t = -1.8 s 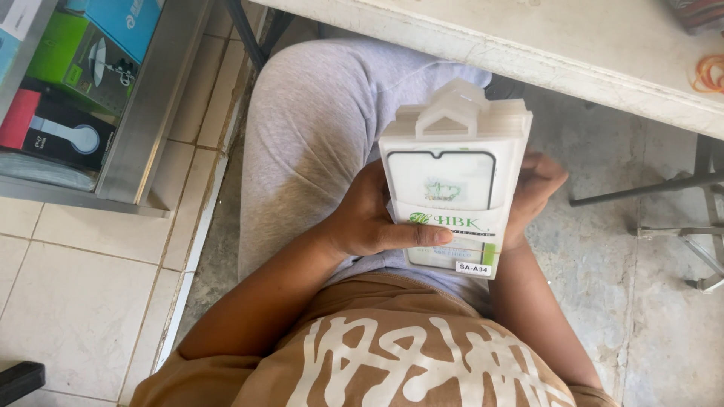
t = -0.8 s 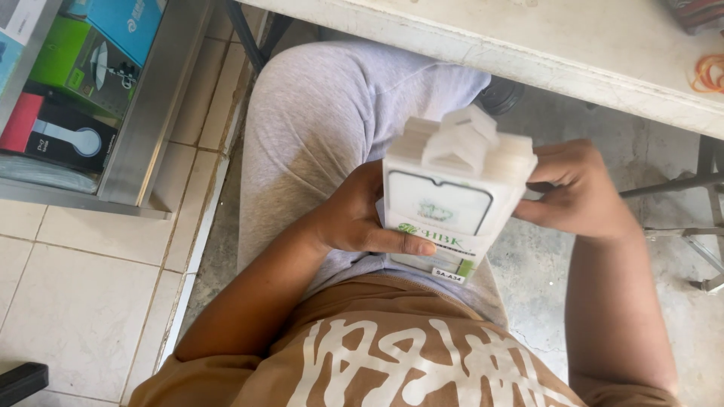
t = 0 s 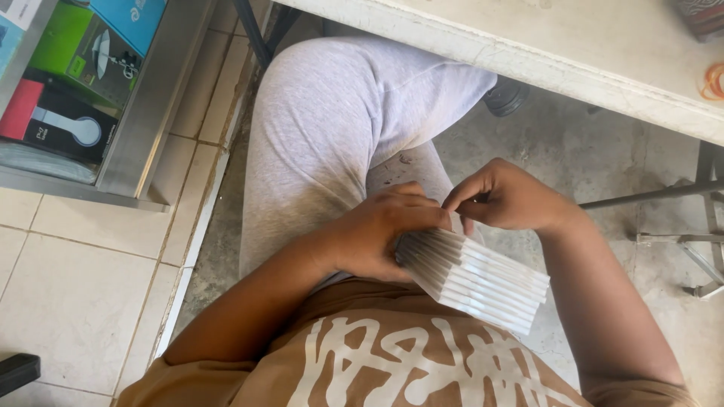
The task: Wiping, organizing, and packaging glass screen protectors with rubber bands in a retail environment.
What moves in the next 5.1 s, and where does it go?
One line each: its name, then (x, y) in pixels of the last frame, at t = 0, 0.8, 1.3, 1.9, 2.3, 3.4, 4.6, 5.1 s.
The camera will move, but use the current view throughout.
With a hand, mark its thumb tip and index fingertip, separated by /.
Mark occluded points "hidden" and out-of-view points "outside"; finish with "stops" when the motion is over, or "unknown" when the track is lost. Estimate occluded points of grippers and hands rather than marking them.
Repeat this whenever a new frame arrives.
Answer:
stack of packaged screen protectors: (466, 275) (470, 269) (475, 269) (427, 291) (431, 293) (442, 313) stops
thin orange rubber band: hidden hidden hidden (459, 229) (468, 231) (491, 265) hidden (474, 244)
left hand: (426, 281)/(451, 233) (429, 283)/(458, 218) (433, 284)/(459, 216) (404, 279)/(435, 246) (398, 277)/(444, 254) (394, 284)/(458, 270) (398, 288)/(454, 263) (393, 283)/(454, 261)
right hand: (459, 207)/(444, 217) (468, 231)/(443, 191) (461, 231)/(443, 214) (480, 253)/(447, 219) (489, 260)/(461, 221) (531, 302)/(492, 253) (518, 295)/(497, 278) (501, 276)/(499, 284)

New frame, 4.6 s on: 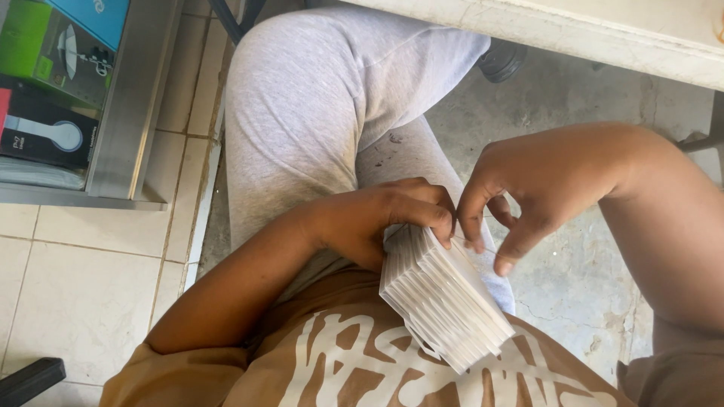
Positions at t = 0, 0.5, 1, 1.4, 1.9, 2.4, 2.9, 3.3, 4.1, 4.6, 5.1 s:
thin orange rubber band: hidden (463, 220) (471, 230) (475, 233) (479, 239) (487, 233) hidden hidden (490, 236) (473, 236) (462, 231)
left hand: (390, 271)/(443, 242) (384, 266)/(444, 240) (395, 272)/(449, 239) (396, 280)/(450, 241) (402, 283)/(455, 245) (405, 282)/(459, 241) (412, 283)/(454, 240) (407, 287)/(451, 245) (396, 295)/(451, 250) (409, 284)/(460, 243) (403, 286)/(457, 242)
right hand: (512, 271)/(490, 253) (493, 252)/(491, 260) (522, 250)/(520, 261) (514, 242)/(523, 249) (516, 236)/(533, 243) (512, 239)/(526, 244) (514, 237)/(531, 245) (514, 228)/(518, 241) (512, 237)/(517, 248) (491, 248)/(516, 251) (475, 241)/(511, 248)

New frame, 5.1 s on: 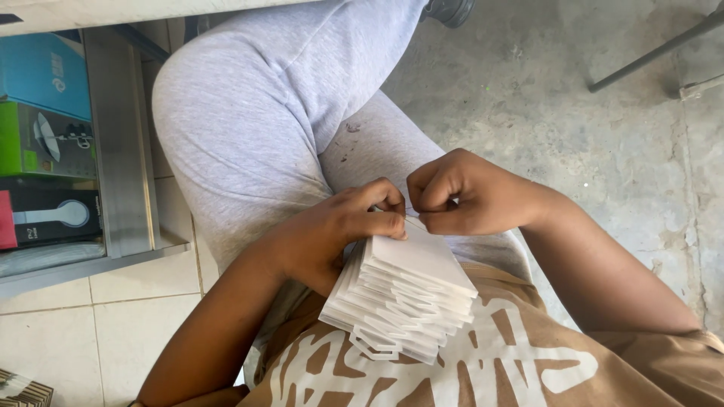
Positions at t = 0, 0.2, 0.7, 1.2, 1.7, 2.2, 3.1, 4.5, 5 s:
stack of packaged screen protectors: (399, 285) (399, 286) (399, 289) (400, 287) (384, 273) (365, 211) (313, 164) (326, 158) (312, 142)
thin orange rubber band: (414, 219) (418, 221) (415, 220) (413, 220) (410, 219) (411, 202) (413, 167) (408, 153) (398, 115)
left hand: (371, 289)/(405, 235) (372, 290)/(405, 238) (374, 288)/(407, 238) (378, 288)/(408, 236) (381, 287)/(397, 229) (384, 252)/(388, 210) (342, 211)/(336, 164) (378, 192)/(354, 151) (376, 180)/(345, 133)
right hand: (430, 226)/(466, 223) (435, 224)/(478, 215) (436, 230)/(477, 214) (451, 231)/(490, 214) (437, 239)/(477, 232) (440, 213)/(444, 221) (475, 212)/(433, 186) (407, 187)/(439, 177) (416, 199)/(432, 160)

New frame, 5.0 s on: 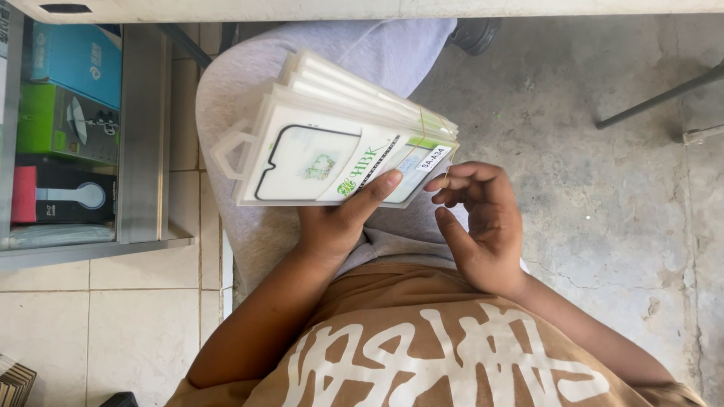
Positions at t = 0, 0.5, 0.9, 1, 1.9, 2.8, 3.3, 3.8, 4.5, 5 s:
stack of packaged screen protectors: (343, 145) (352, 142) (357, 133) (358, 133) (368, 155) (382, 169) (329, 155) (346, 162) (350, 170) (359, 173)
thin orange rubber band: (425, 127) (439, 131) (441, 127) (442, 128) hidden hidden hidden (488, 175) (517, 176) (460, 180)
left hand: (398, 186)/(374, 140) (405, 190)/(384, 137) (394, 189)/(379, 145) (395, 189)/(378, 145) (390, 208)/(381, 168) (399, 207)/(392, 170) (341, 175)/(327, 144) (351, 195)/(351, 157) (304, 182)/(329, 158) (332, 186)/(347, 162)
right hand: (435, 208)/(454, 171) (426, 219)/(429, 190) (426, 227)/(420, 190) (425, 228)/(419, 189) (457, 199)/(457, 188) (457, 212)/(458, 205) (464, 208)/(461, 204) (575, 178)/(575, 176) (667, 138)/(671, 133) (529, 146)/(529, 138)

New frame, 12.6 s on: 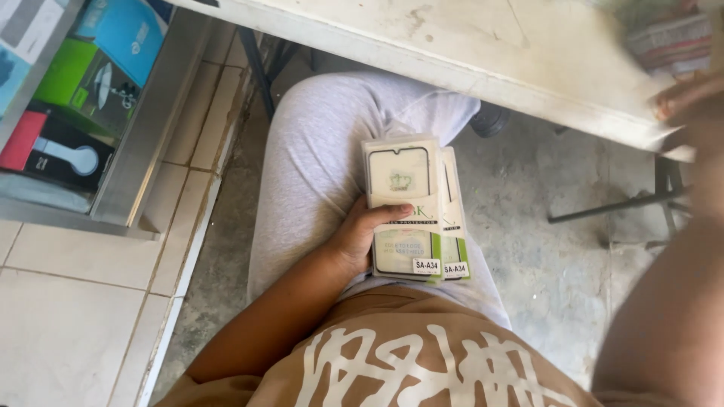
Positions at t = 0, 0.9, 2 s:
stack of packaged screen protectors: (413, 210) (424, 222) (423, 222)
left hand: (408, 214)/(414, 193) (434, 232)/(422, 197) (433, 232)/(420, 197)
right hand: (629, 144)/(635, 131) (433, 228)/(434, 225) (433, 229)/(434, 223)

